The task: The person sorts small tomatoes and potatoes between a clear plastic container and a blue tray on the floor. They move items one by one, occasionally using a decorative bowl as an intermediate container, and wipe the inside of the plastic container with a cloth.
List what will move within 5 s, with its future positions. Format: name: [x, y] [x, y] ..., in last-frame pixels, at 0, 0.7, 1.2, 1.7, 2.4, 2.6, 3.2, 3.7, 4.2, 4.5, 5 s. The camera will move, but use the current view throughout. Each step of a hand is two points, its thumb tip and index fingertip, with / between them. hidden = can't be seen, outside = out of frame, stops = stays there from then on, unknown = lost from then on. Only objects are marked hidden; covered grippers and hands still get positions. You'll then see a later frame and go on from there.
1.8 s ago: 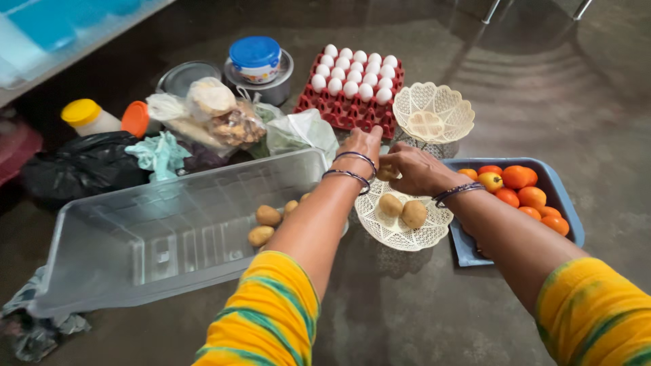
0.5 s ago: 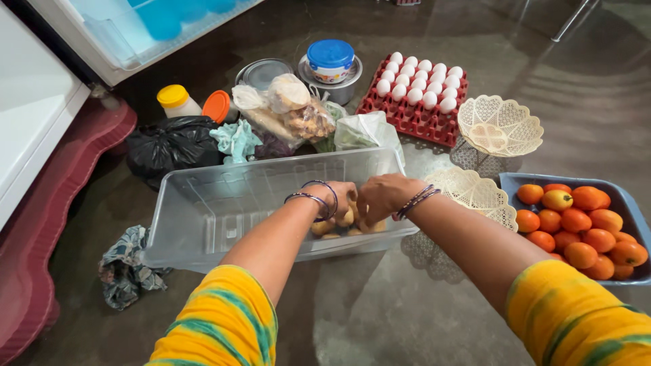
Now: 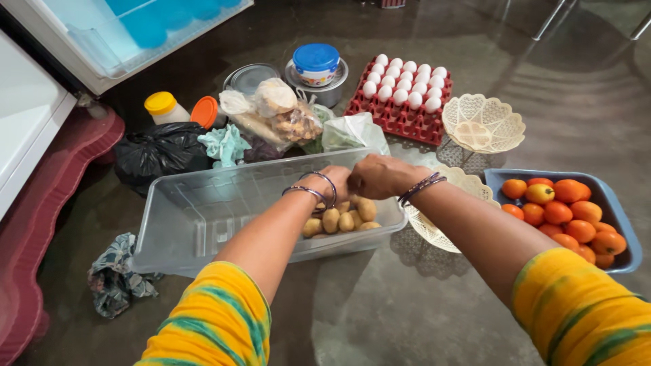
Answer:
brown potato: [433, 208] [433, 208] hidden hidden hidden hidden hidden hidden [330, 197] [334, 196] [340, 195]
brown potato: [457, 215] [457, 215] [457, 215] hidden hidden hidden [384, 156] [352, 192] [345, 200] stops
left hand: [341, 201]/[348, 193] [426, 166]/[429, 157] [444, 205]/[443, 194] [440, 220]/[438, 207] [448, 200]/[442, 187] [439, 186]/[438, 175] [363, 166]/[363, 154] [325, 188]/[326, 180] [332, 190]/[330, 177] [333, 185]/[343, 172] [377, 165]/[380, 156]
right hand: [356, 192]/[357, 191] [440, 170]/[435, 168] [462, 206]/[447, 195] [451, 219]/[445, 209] [450, 212]/[447, 193] [440, 197]/[437, 176] [382, 164]/[377, 144] [351, 205]/[349, 186] [353, 192]/[345, 180] [357, 181]/[347, 174] [400, 166]/[388, 162]

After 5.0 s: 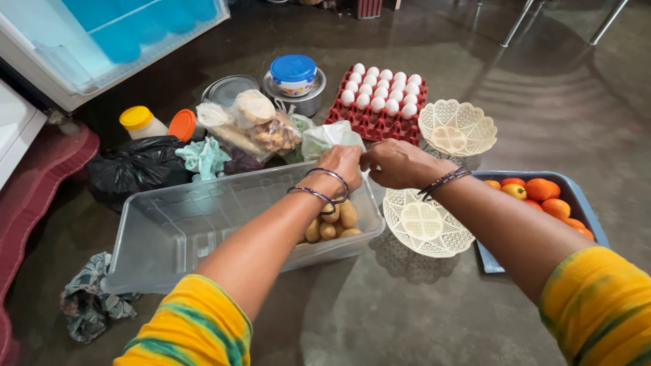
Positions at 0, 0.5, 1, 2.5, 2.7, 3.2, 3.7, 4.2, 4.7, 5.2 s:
cream lace basket: [428, 218] [428, 218] [423, 213] [437, 146] [451, 135] [454, 130] [461, 128] stops
blue plastic tray: [534, 220] [534, 220] [534, 220] [492, 226] [478, 225] [453, 223] [431, 220] [437, 219] stops
yellow-orange tomato: [514, 191] [514, 191] [514, 191] [514, 191] [514, 191] [514, 191] [514, 191] [472, 189] [433, 187] [429, 188]
left hand: [355, 171]/[358, 163] [408, 174]/[417, 166] [458, 228]/[455, 213] [466, 183]/[473, 174] [469, 164]/[478, 159] [449, 145]/[459, 137] [420, 200]/[423, 180] [414, 212]/[420, 189] [421, 201]/[423, 179] [424, 197]/[418, 185]
right hand: [376, 171]/[365, 168] [453, 181]/[431, 177] [520, 202]/[499, 193] [534, 201]/[538, 183] [504, 195]/[510, 176] [485, 186]/[485, 177] [462, 181]/[464, 173] [457, 214]/[438, 202] [469, 223]/[448, 205] [464, 224]/[438, 201]

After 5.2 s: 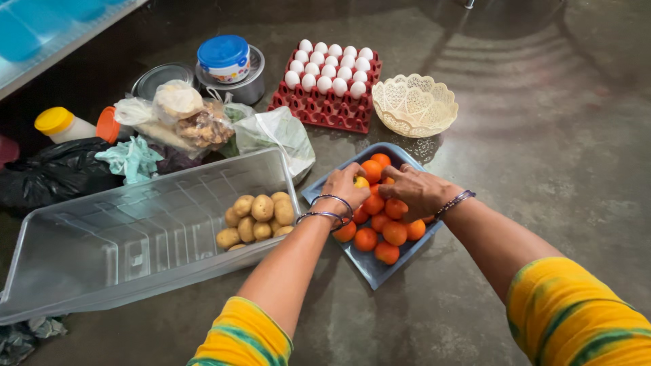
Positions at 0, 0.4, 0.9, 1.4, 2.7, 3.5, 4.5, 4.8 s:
yellow-orange tomato: [360, 183] [354, 178] hidden hidden hidden hidden [134, 256] [134, 256]
red-orange tomato: hidden [387, 188] [333, 164] [188, 215] [161, 273] stops
red-orange tomato: hidden hidden [310, 158] [153, 209] hidden hidden [133, 278] [133, 278]
left hand: [365, 190]/[361, 175] [366, 179]/[362, 167] [317, 145]/[311, 143] [166, 200]/[171, 197] [144, 250]/[159, 232] [158, 245]/[166, 234] [253, 155]/[261, 147] [344, 146]/[353, 137]
right hand: [406, 217]/[379, 193] [396, 203]/[380, 178] [337, 185]/[329, 148] [182, 241]/[179, 199] [157, 249]/[165, 237] [171, 245]/[176, 235] [264, 163]/[264, 151] [350, 154]/[349, 144]

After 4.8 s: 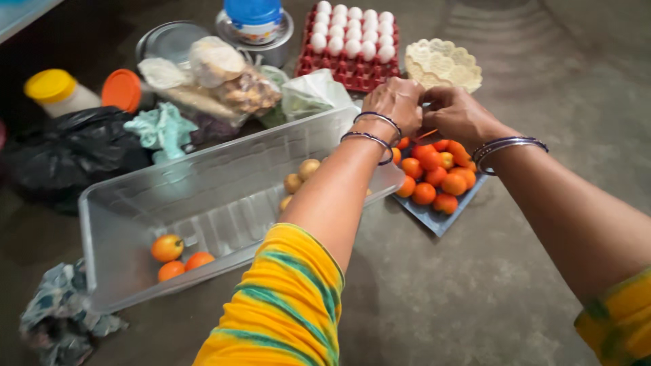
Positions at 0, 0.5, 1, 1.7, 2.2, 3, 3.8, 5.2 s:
red-orange tomato: hidden hidden [472, 152] [466, 144] [473, 113] [267, 135] [188, 210] hidden
red-orange tomato: hidden hidden hidden hidden [459, 128] [231, 160] [175, 237] [175, 237]
left hand: [416, 110]/[420, 101] [452, 150]/[451, 140] [454, 183]/[459, 171] [457, 168]/[460, 152] [453, 134]/[461, 109] [225, 179]/[222, 164] [155, 229]/[163, 222] [160, 215]/[162, 209]
right hand: [418, 118]/[411, 109] [473, 167]/[473, 160] [470, 168]/[466, 143] [463, 158]/[467, 140] [454, 133]/[468, 99] [272, 153]/[270, 113] [191, 212]/[205, 202] [210, 208]/[200, 199]

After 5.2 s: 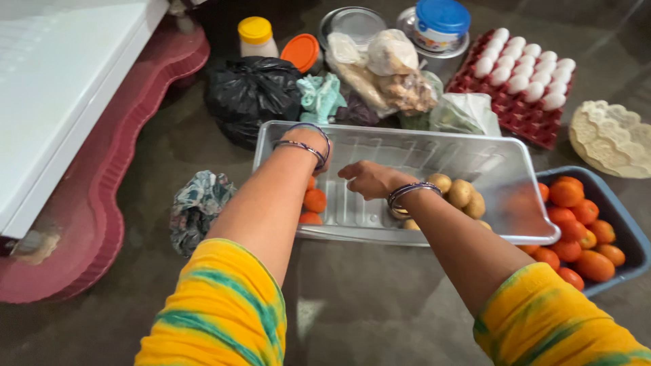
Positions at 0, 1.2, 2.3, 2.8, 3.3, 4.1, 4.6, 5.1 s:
red-orange tomato: hidden hidden [585, 255] [610, 249] [634, 211] [440, 178] [348, 209] [333, 215]
red-orange tomato: hidden hidden hidden hidden hidden [342, 184] [326, 184] [335, 186]
left hand: [310, 175]/[310, 170] [621, 197]/[620, 184] [505, 235]/[497, 202] [536, 235]/[526, 193] [582, 210]/[585, 163] [350, 189]/[345, 181] [316, 197]/[324, 178] [327, 197]/[338, 174]
right hand: [349, 186]/[338, 174] [616, 196]/[605, 194] [576, 260]/[579, 238] [600, 263]/[603, 231] [617, 232]/[626, 191] [434, 194]/[436, 154] [354, 216]/[350, 193] [354, 216]/[338, 204]

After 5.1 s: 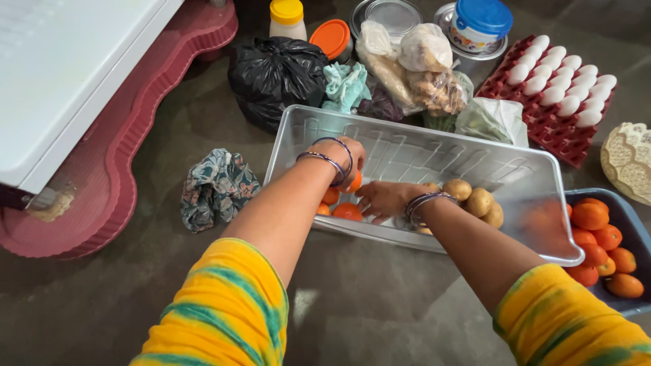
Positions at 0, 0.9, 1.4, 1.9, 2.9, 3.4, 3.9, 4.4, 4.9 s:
small yellow-orange tomato: [605, 265] [605, 265] [605, 265] [605, 265] [607, 258] [628, 249] outside [622, 179] [445, 167]
small orange tomato: hidden hidden hidden [571, 235] hidden hidden hidden [592, 168] hidden
left hand: [343, 191]/[357, 169] [351, 176]/[354, 171] [433, 172]/[432, 171] [612, 190]/[612, 178] [538, 230]/[533, 214] [536, 232]/[539, 207] [600, 222]/[616, 193] [566, 177]/[574, 146] [374, 177]/[378, 160]
right hand: [367, 213]/[351, 200] [376, 197]/[361, 180] [444, 198]/[428, 181] [616, 214]/[596, 198] [600, 263]/[602, 251] [604, 273]/[611, 247] [638, 248]/[650, 220] [593, 192]/[613, 160] [435, 183]/[436, 147]

